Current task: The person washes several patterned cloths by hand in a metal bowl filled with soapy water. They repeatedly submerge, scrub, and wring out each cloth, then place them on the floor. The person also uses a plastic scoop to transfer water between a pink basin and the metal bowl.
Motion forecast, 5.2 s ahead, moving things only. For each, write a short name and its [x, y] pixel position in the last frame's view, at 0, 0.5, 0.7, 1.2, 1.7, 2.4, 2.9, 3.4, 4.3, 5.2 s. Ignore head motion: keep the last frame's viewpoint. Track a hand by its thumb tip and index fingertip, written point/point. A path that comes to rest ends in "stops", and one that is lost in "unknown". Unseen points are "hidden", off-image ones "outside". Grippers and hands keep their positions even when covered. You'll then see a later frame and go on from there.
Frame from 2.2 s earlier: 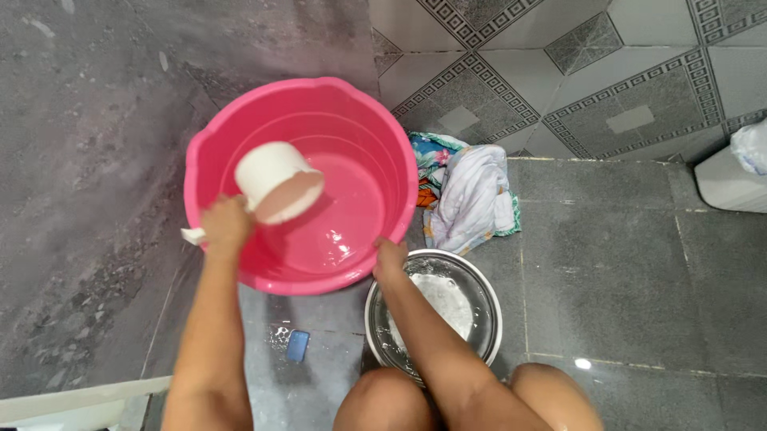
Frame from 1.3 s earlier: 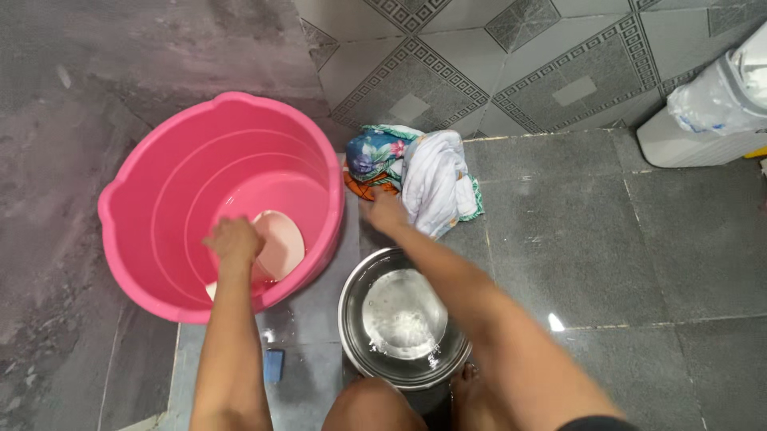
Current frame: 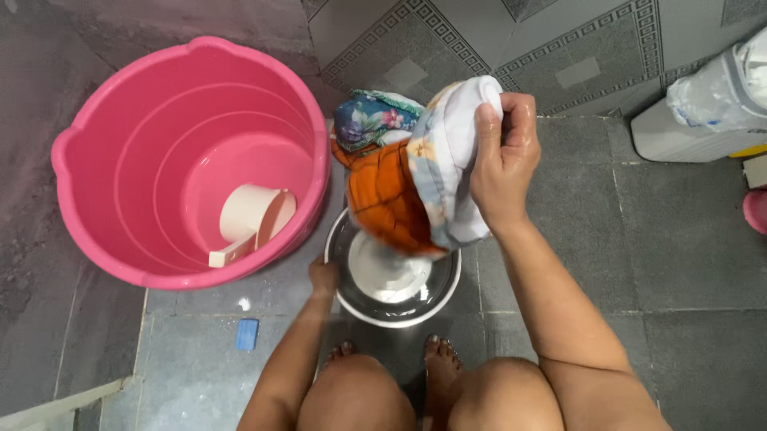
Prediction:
orange and white cloth with pale trim: [425, 174] [385, 248] [382, 252] [392, 259] [396, 232] [399, 252] [398, 258] [402, 218] [400, 214] [395, 226]
left hand: [334, 257]/[334, 249] [353, 219]/[345, 210] [374, 269]/[369, 237] [393, 279]/[377, 237] [366, 235]/[367, 217] [391, 250]/[380, 231] [394, 249]/[385, 243] [375, 179]/[385, 146] [437, 113]/[418, 70] [428, 99]/[434, 73]
right hand: [487, 108]/[486, 114] [423, 251]/[432, 234] [398, 235]/[421, 202] [399, 244]/[425, 219] [438, 211]/[438, 195] [413, 238]/[425, 226] [401, 261]/[416, 227] [405, 159]/[396, 166] [403, 180]/[362, 158] [367, 136]/[396, 121]

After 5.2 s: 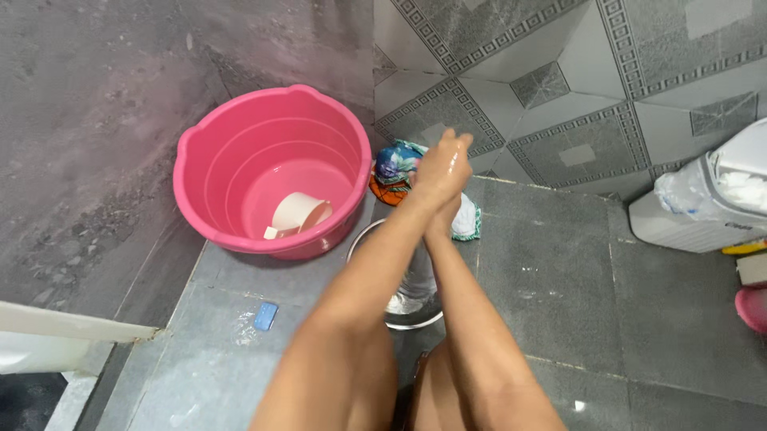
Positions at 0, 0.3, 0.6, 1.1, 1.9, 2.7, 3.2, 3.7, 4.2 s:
orange and white cloth with pale trim: [418, 254] [419, 238] [444, 183] [451, 211] [405, 188] [423, 184] [463, 172] [492, 192] [478, 209]
left hand: [458, 159]/[465, 145] [462, 164]/[438, 123] [446, 208]/[420, 162] [443, 239]/[455, 212] [405, 211]/[433, 203] [439, 175]/[444, 186] [475, 202]/[471, 189] [479, 223]/[472, 201] [467, 230]/[460, 209]
right hand: [412, 178]/[433, 174] [434, 170]/[445, 168] [445, 163]/[451, 154] [453, 183]/[442, 169] [477, 228]/[448, 218] [399, 250]/[413, 260] [393, 278]/[391, 265] [376, 251]/[385, 254] [407, 295]/[404, 281]

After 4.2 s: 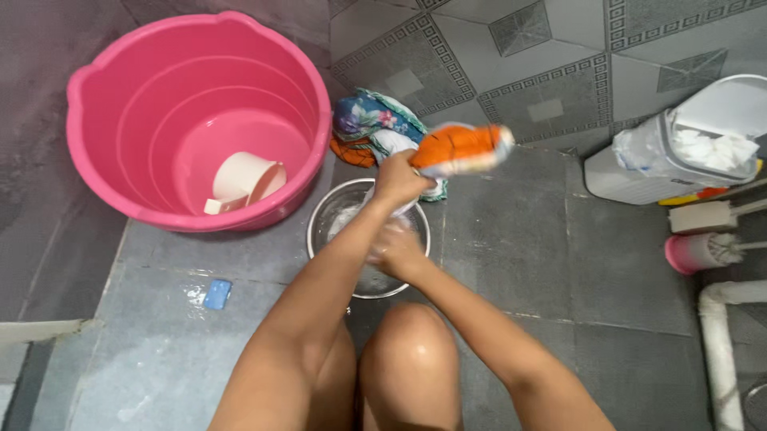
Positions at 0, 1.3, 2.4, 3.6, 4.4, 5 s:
orange and white cloth with pale trim: [441, 159] [511, 211] stops
blue floral cloth with white backing: [374, 116] [381, 105] [388, 182] [368, 235] [372, 218] [377, 218]
left hand: [434, 186]/[425, 162] [389, 244]/[386, 220] [339, 157]/[323, 133] [346, 234]/[345, 225] [357, 228]/[342, 202] [352, 217]/[346, 207]
right hand: [370, 257]/[367, 243] [374, 132]/[369, 107] [424, 177]/[428, 168] [367, 250]/[392, 226] [388, 233]/[407, 211] [390, 223]/[399, 222]

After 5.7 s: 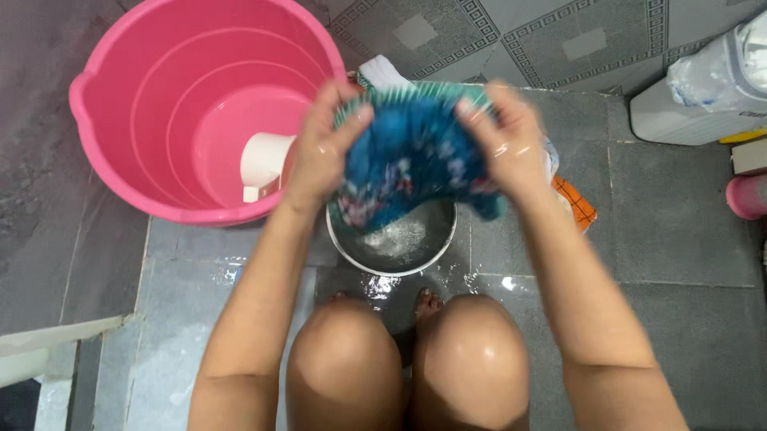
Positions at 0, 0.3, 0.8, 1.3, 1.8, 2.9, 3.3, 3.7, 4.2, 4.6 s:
blue floral cloth with white backing: [413, 153] [397, 207] [389, 229] [422, 167] [444, 151] [404, 147] [426, 72] [459, 76] [431, 120] [399, 76]
left hand: [370, 113]/[362, 109] [384, 192]/[372, 172] [372, 210]/[364, 203] [394, 112]/[412, 72] [483, 21]/[476, 3] [477, 54]/[486, 18] [462, 66]/[432, 9] [444, 136]/[410, 74] [436, 148]/[447, 125] [444, 171]/[471, 134]
right hand: [462, 107]/[470, 120] [408, 191]/[421, 184] [410, 213]/[415, 215] [367, 72]/[393, 94] [534, 106]/[418, 19] [389, 79]/[399, 65] [392, 85]/[412, 75] [426, 72]/[435, 50] [440, 115]/[430, 62] [501, 162]/[444, 154]

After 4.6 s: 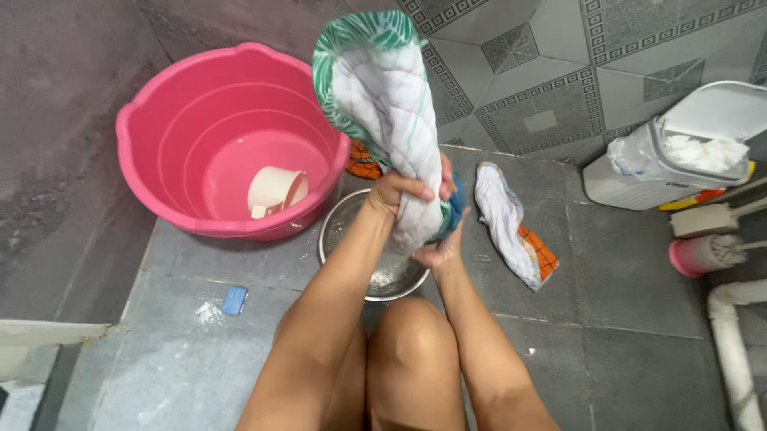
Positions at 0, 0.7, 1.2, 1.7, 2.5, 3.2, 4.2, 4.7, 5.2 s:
blue floral cloth with white backing: [395, 138] [400, 171] [417, 150] [463, 138] [494, 213] [535, 219] stops
white and orange cloth with green trim: [370, 146] [370, 146] [370, 146] [370, 146] [370, 146] [370, 146] [424, 91] [423, 198] [387, 271]
left hand: [426, 200]/[446, 176] [403, 141]/[409, 150] [452, 160]/[455, 161] [455, 177]/[450, 166] [481, 229]/[477, 192] [401, 246]/[395, 231] [378, 180]/[366, 154] [396, 168]/[387, 143] [368, 273]/[368, 244]
right hand: [471, 209]/[427, 204] [467, 161]/[445, 184] [383, 271]/[374, 257] [355, 231]/[361, 228] [443, 243]/[472, 217] [488, 199]/[496, 196] [433, 87]/[430, 77] [429, 155]/[429, 151] [393, 270]/[402, 245]

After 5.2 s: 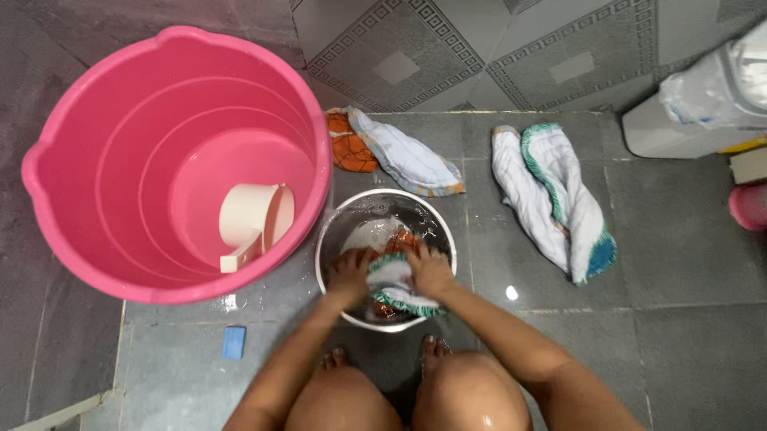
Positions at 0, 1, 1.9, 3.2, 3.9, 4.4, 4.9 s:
white and orange cloth with green trim: [395, 281] [403, 219] [379, 261] [380, 265] [388, 219] [429, 256] [423, 217]
left hand: [375, 283]/[370, 248] [364, 250]/[353, 218] [363, 280]/[357, 253] [370, 260]/[362, 239] [369, 201]/[364, 180] [440, 180]/[447, 153] [482, 121]/[455, 55]
right hand: [402, 282]/[410, 248] [436, 212]/[439, 199] [394, 272]/[402, 247] [397, 266]/[397, 242] [381, 181]/[378, 193] [522, 155]/[423, 124] [440, 203]/[386, 173]

